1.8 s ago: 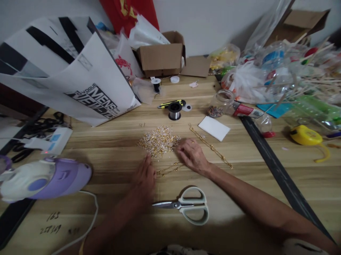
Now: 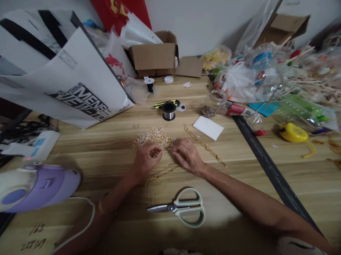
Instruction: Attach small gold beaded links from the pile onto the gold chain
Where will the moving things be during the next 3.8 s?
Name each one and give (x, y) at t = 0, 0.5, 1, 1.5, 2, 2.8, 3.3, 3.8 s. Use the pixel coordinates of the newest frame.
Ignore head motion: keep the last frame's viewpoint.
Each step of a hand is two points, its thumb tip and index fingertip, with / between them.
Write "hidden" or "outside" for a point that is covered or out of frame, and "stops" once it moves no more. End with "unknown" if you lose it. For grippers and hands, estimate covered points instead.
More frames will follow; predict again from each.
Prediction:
small gold bead link: (162, 150) (170, 150) (170, 153) stops
left hand: (161, 151)/(161, 153) (170, 152)/(170, 151) (170, 156)/(169, 153) stops

